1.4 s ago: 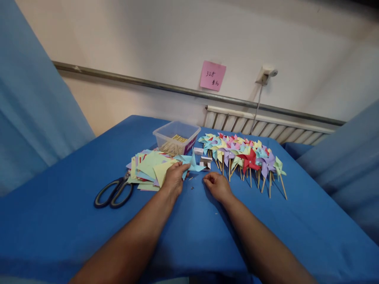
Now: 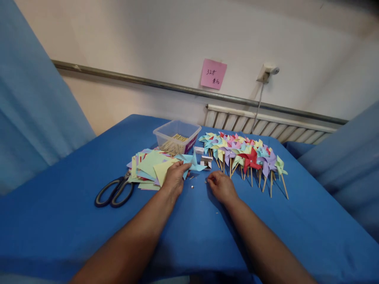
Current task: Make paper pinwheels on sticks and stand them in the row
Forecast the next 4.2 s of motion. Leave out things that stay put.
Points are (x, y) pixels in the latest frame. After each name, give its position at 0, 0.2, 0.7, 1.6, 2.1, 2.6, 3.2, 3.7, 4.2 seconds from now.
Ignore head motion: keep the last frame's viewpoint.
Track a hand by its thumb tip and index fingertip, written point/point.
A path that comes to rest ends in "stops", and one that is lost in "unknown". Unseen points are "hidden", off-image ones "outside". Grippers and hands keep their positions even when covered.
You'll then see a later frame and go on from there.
light blue paper pinwheel: (192, 163) (192, 163) (192, 163) (192, 163) (193, 163) (193, 163) (202, 165) (206, 166) (207, 167)
left hand: (193, 164)/(188, 165) (193, 164)/(188, 165) (193, 165)/(188, 165) (194, 165)/(189, 165) (195, 165)/(190, 165) (194, 165)/(190, 166) (202, 169)/(197, 170) (209, 172)/(202, 172) (209, 173)/(204, 172)
right hand: (210, 180)/(208, 180) (207, 182)/(205, 183) (205, 185)/(204, 187) (206, 185)/(205, 187) (205, 185)/(206, 188) (208, 185)/(209, 189) (207, 176)/(204, 177) (211, 174)/(209, 174) (212, 174)/(209, 174)

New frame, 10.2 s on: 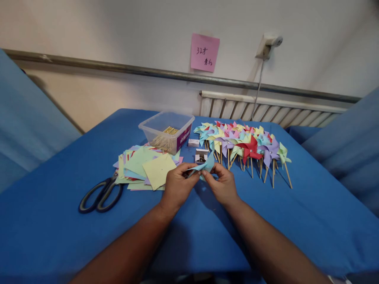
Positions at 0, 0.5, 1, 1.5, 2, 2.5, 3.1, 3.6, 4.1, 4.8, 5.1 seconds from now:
light blue paper pinwheel: (204, 166) (202, 166) (203, 168) (203, 169) (203, 167) (201, 165) (204, 161) (194, 159) (193, 168) (208, 181) (203, 186)
left hand: (201, 173)/(201, 167) (203, 172)/(200, 169) (203, 174)/(201, 170) (202, 175)/(201, 172) (204, 173)/(201, 170) (201, 168)/(197, 172) (204, 173)/(201, 166) (196, 166)/(197, 166) (197, 167)/(194, 170) (206, 181)/(204, 181) (206, 183)/(202, 187)
right hand: (203, 172)/(203, 171) (204, 172)/(204, 171) (203, 174)/(203, 171) (203, 173)/(203, 170) (204, 171)/(204, 171) (204, 170)/(203, 172) (211, 169)/(209, 169) (196, 181)/(193, 166) (202, 178)/(196, 170) unknown

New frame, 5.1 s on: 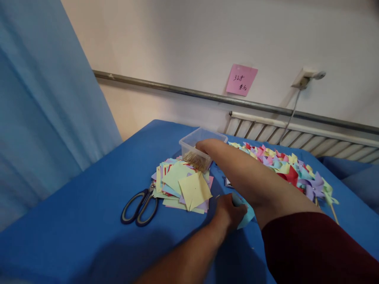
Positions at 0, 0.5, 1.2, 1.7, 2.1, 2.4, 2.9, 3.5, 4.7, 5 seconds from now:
light blue paper pinwheel: (244, 211) (247, 212) (240, 188) (240, 187) (240, 189) (241, 189) (241, 190) stops
wooden stick: hidden hidden (249, 206) (249, 209) (250, 213) (250, 216) (252, 216) (252, 210) (253, 218) (253, 219)
left hand: (247, 209)/(243, 212) (249, 209)/(244, 212) (242, 190)/(236, 193) (243, 188)/(235, 192) (244, 190)/(235, 192) (244, 190)/(236, 192) (243, 191)/(236, 194) (244, 191)/(237, 193) (247, 195)/(239, 198) (246, 195)/(238, 197)

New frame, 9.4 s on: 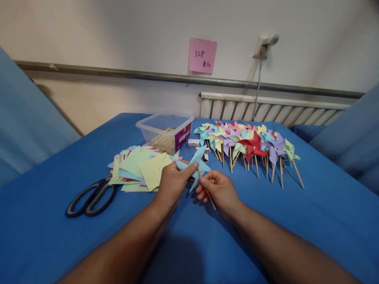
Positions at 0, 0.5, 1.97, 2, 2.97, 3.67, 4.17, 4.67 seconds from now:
light blue paper pinwheel: (196, 166) (197, 165) (200, 159) (200, 159) (207, 160) (201, 166) (198, 165) (201, 166)
wooden stick: (206, 189) (207, 188) (210, 184) (210, 184) (208, 190) (200, 199) (189, 195) (191, 198)
right hand: (198, 176)/(202, 182) (200, 174)/(204, 181) (206, 169)/(206, 177) (206, 169)/(206, 177) (206, 168)/(202, 175) (199, 175)/(195, 181) (215, 163)/(210, 158) unknown

